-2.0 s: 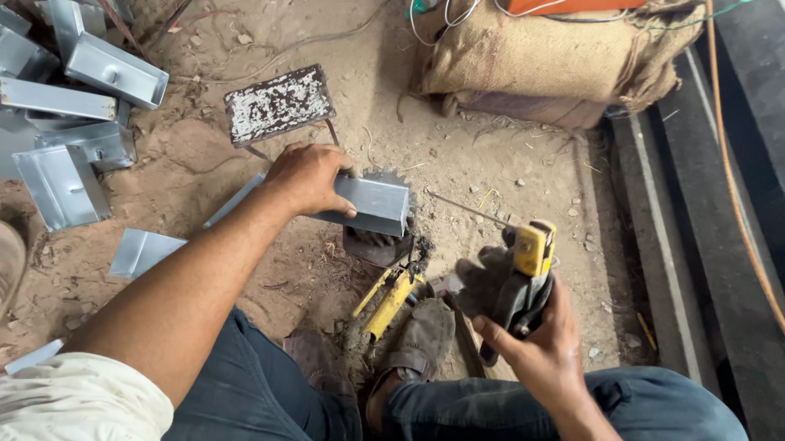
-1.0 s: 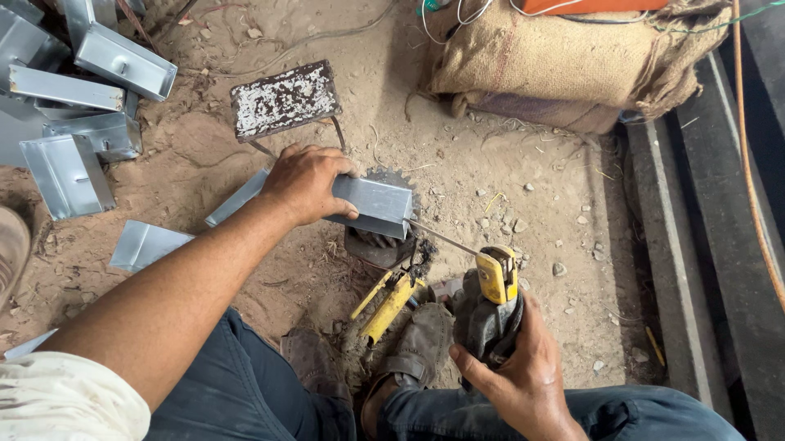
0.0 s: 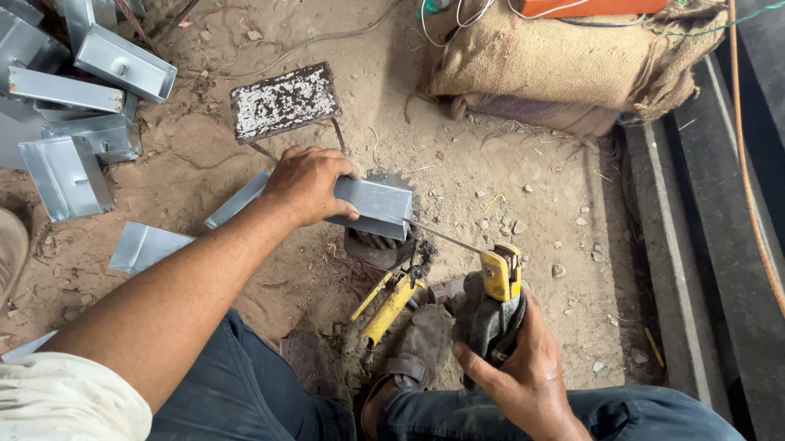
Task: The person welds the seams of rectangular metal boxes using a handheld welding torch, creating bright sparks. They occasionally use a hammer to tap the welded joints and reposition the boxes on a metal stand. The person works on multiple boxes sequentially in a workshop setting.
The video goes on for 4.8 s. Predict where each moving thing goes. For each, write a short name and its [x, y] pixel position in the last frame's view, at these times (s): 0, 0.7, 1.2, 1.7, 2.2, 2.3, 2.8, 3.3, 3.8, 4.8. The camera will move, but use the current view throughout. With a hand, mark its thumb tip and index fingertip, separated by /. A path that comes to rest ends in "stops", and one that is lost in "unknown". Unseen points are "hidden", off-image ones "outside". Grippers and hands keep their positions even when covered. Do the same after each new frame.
rectangular sheet-metal box: [362, 207] [363, 207] [362, 208] [362, 207] [379, 205] [375, 207] [365, 206] stops
yellow and black welding electrode holder wrapped in a glove: [495, 309] [497, 310] [494, 310] [496, 308] [510, 310] [506, 306] [503, 306] [520, 298] [502, 307] [516, 306]
right hand: [458, 347]/[495, 284] [460, 348]/[504, 285] [459, 347]/[496, 281] [461, 350]/[503, 284] [469, 348]/[499, 281] [463, 348]/[489, 284] [462, 341]/[501, 283] [474, 336]/[513, 280] [464, 344]/[500, 287] [471, 341]/[499, 282]

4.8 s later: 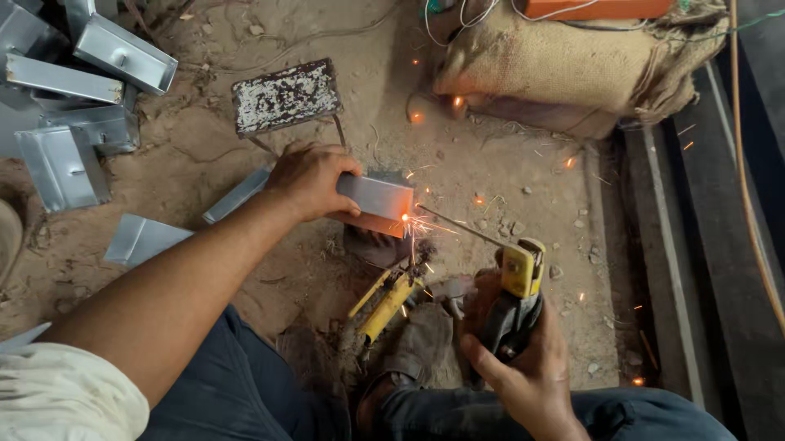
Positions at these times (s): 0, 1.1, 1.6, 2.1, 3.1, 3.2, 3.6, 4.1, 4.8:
yellow and black welding electrode holder wrapped in a glove: [514, 303] [513, 298] [508, 296] [507, 296] [509, 292] [509, 292] [506, 292] [527, 284] [507, 277]
right hand: [467, 337]/[498, 278] [467, 335]/[506, 276] [463, 333]/[498, 276] [464, 336]/[498, 297] [466, 333]/[497, 279] [466, 333]/[498, 280] [464, 337]/[492, 291] [478, 318]/[495, 274] [461, 314]/[495, 260]

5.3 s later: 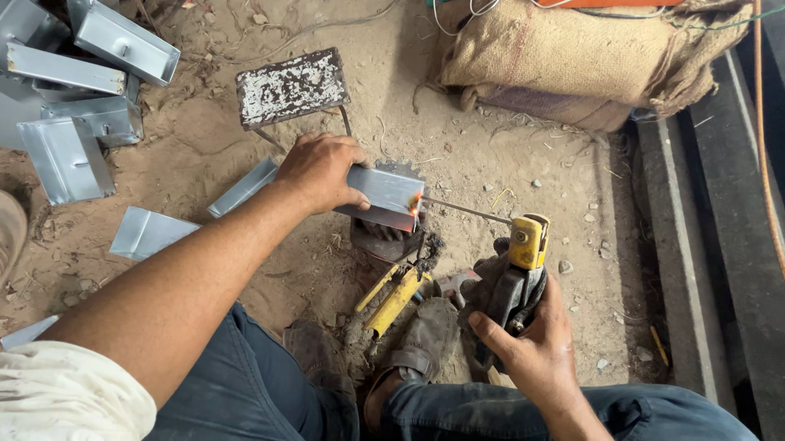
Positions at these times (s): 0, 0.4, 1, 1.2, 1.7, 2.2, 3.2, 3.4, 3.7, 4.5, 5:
rectangular sheet-metal box: [375, 196] [376, 196] [377, 195] [375, 196] [371, 199] [371, 198] [373, 202] [374, 200] [373, 200] [349, 206] [349, 206]
yellow and black welding electrode holder wrapped in a glove: [518, 277] [519, 279] [525, 277] [524, 277] [520, 277] [518, 279] [547, 276] [536, 280] [535, 278] [534, 287] [516, 290]
left hand: [365, 215]/[362, 173] [365, 206]/[365, 174] [363, 211]/[363, 169] [359, 215]/[364, 169] [346, 214]/[367, 171] [346, 213]/[368, 170] [352, 212]/[371, 171] [352, 213]/[371, 173] [350, 213]/[372, 171] outside [561, 338]/[567, 301]
right hand: [473, 315]/[510, 262] [475, 313]/[507, 273] [476, 311]/[510, 256] [476, 310]/[508, 260] [473, 313]/[509, 263] [472, 317]/[507, 263] [492, 307]/[528, 251] [488, 312]/[525, 257] [485, 310]/[523, 257] [479, 318]/[510, 267] [471, 325]/[509, 265]

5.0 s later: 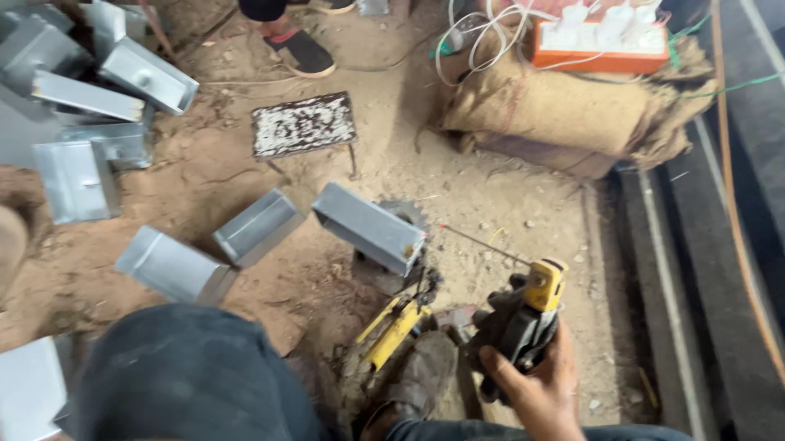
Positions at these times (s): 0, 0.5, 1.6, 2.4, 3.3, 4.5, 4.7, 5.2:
rectangular sheet-metal box: [368, 229] [368, 229] [379, 216] [379, 223] [392, 220] [389, 221] [391, 216] [414, 190]
wooden-handled hammer: [464, 358] [464, 358] [464, 358] [464, 358] [464, 358] [464, 358] [473, 345] [493, 351]
left hand: [562, 368]/[569, 333] [538, 334]/[567, 291] [367, 180]/[378, 184] [372, 223]/[383, 212] [384, 231]/[396, 199] [381, 236]/[398, 198] [384, 237]/[391, 197] [421, 218]/[405, 206]
right hand: [484, 349]/[522, 295] [514, 326]/[556, 273] [504, 321]/[543, 282] [506, 322]/[546, 286] [538, 293]/[527, 296] [476, 343]/[489, 342] [468, 354]/[475, 360] [462, 318]/[472, 345]

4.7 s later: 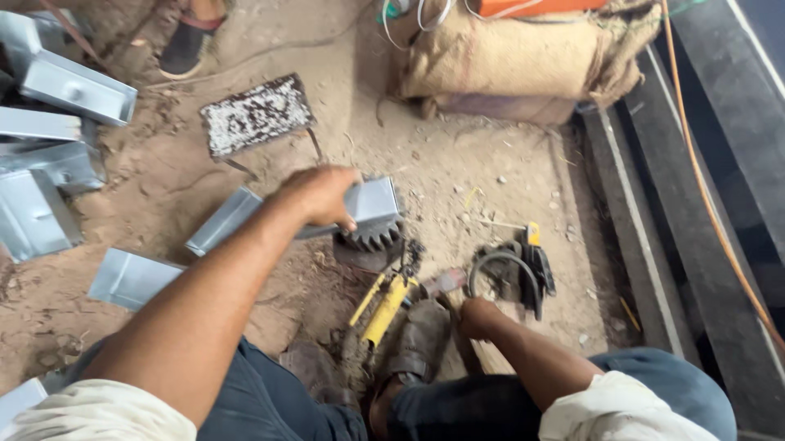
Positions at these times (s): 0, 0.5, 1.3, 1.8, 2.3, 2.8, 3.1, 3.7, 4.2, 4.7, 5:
rectangular sheet-metal box: [353, 207] [371, 177] [351, 177] [354, 186] [351, 189] [353, 177] [374, 200] [347, 212] stops
wooden-handled hammer: [461, 316] [470, 320] [338, 235] [331, 233] [313, 242] [375, 249] [461, 251] [451, 261] [389, 232] [425, 248] [451, 299]
left hand: [351, 230]/[352, 188] [385, 204]/[368, 195] [376, 206]/[367, 213] [377, 214]/[364, 215] [376, 212]/[367, 210] [377, 208]/[369, 200] [379, 208]/[372, 202] [351, 202]/[359, 188] [353, 201]/[349, 191] [348, 200]/[346, 181] [352, 204]/[348, 182]
right hand: [464, 325]/[471, 329] [447, 292]/[461, 317] [397, 198]/[405, 230] [393, 198]/[403, 232] [372, 217]/[389, 249] [419, 224]/[416, 248] [466, 227]/[465, 249] [450, 243]/[450, 267] [402, 228]/[400, 249] [431, 242]/[432, 262] [441, 292]/[444, 306]

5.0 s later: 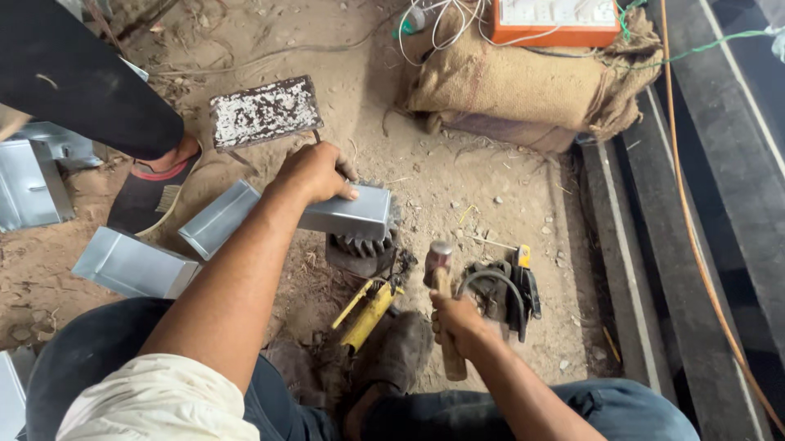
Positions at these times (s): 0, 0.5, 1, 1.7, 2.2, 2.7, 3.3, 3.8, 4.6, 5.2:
yellow and black welding electrode holder wrapped in a glove: [524, 284] [524, 284] [524, 284] [515, 274] [541, 267] [579, 245] [544, 231] [539, 208] [510, 201] [552, 247]
wooden-handled hammer: [445, 300] [431, 314] [443, 328] stops
left hand: [352, 200]/[350, 178] [346, 197]/[344, 176] [346, 201]/[339, 180] [353, 195]/[343, 175] [373, 161]/[364, 157] [504, 281]/[483, 264] [503, 252]/[484, 226] [489, 227]/[483, 206] [465, 213]/[464, 198] [513, 270]/[507, 212]
right hand: [431, 293]/[433, 308] [415, 312]/[423, 317] [532, 272]/[547, 279] [515, 274]/[511, 284] [536, 262]/[558, 269] [493, 230]/[503, 225] [526, 235]/[514, 217] [500, 229]/[549, 191] [472, 225]/[516, 188] [519, 228]/[522, 216]

